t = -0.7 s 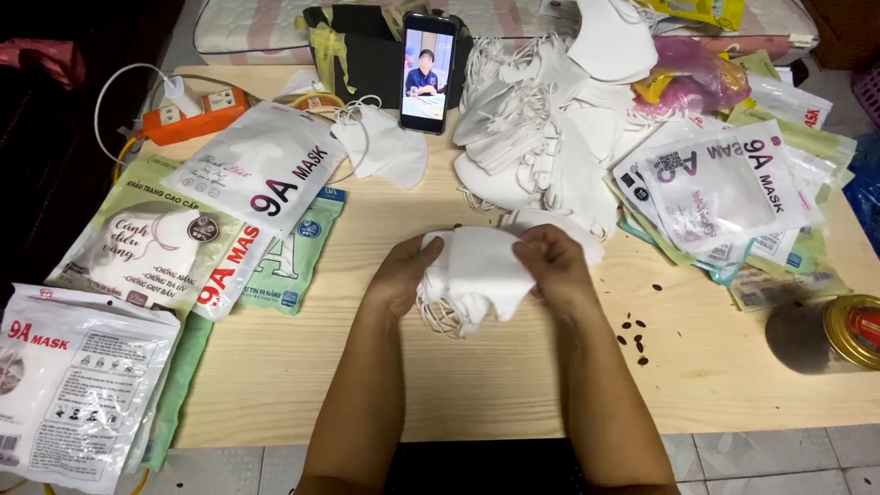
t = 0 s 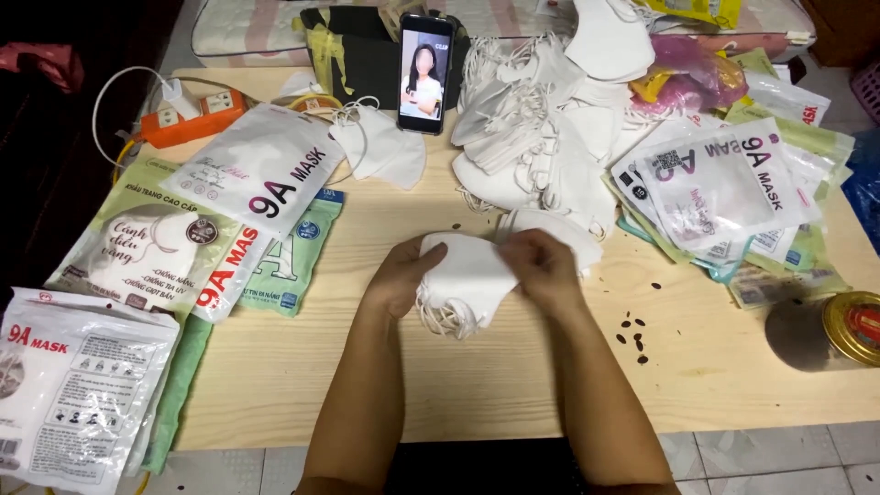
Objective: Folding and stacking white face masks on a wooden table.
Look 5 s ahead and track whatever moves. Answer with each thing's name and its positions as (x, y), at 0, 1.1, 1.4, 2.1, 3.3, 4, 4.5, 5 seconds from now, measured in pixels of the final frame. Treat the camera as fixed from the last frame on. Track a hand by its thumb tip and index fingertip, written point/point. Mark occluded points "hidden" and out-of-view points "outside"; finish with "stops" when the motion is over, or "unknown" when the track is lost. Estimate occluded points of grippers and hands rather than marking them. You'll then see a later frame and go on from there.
white face mask: (561, 235) (555, 218) (538, 234) (461, 266) (470, 259) (467, 269) (467, 252) hidden
left hand: (449, 246)/(454, 241) (441, 243)/(441, 228) (439, 244)/(442, 229) (448, 238)/(452, 234) (436, 235)/(443, 226) (445, 239)/(451, 234) (428, 228)/(433, 220) (434, 234)/(443, 225)
right hand: (502, 247)/(506, 239) (581, 216)/(604, 211) (554, 229)/(569, 213) (479, 258)/(490, 233) (508, 241)/(512, 237) (500, 247)/(500, 241) (553, 248)/(576, 226) (585, 219)/(591, 218)

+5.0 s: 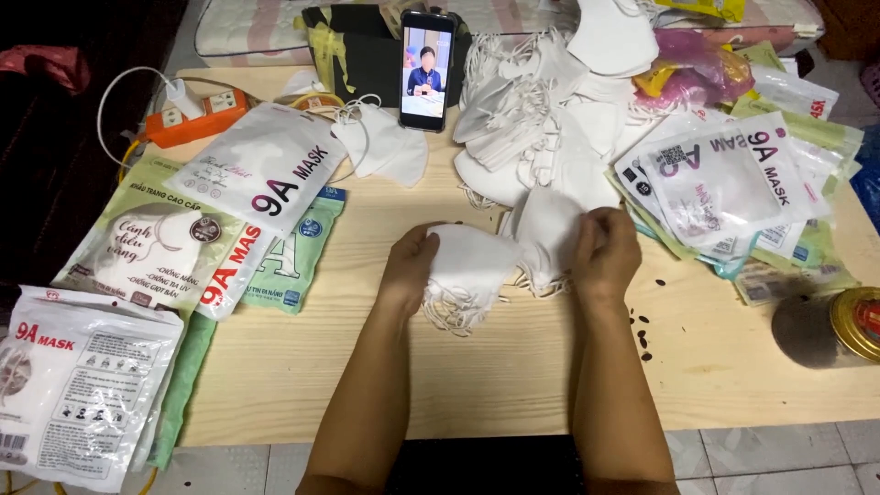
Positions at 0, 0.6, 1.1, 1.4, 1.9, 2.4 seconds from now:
white face mask: (549, 231) (481, 263) (477, 264) (458, 243) hidden hidden
white face mask: hidden (557, 229) (557, 229) (539, 239) (541, 239) (484, 258)
left hand: (436, 233)/(446, 224) (439, 232)/(450, 226) (454, 235)/(461, 229) (414, 219)/(421, 211) (436, 228)/(444, 221) (439, 225)/(451, 220)
right hand: (588, 216)/(594, 215) (511, 246)/(518, 236) (503, 240)/(507, 235) (547, 243)/(572, 222) (556, 232)/(573, 224) (505, 243)/(518, 235)

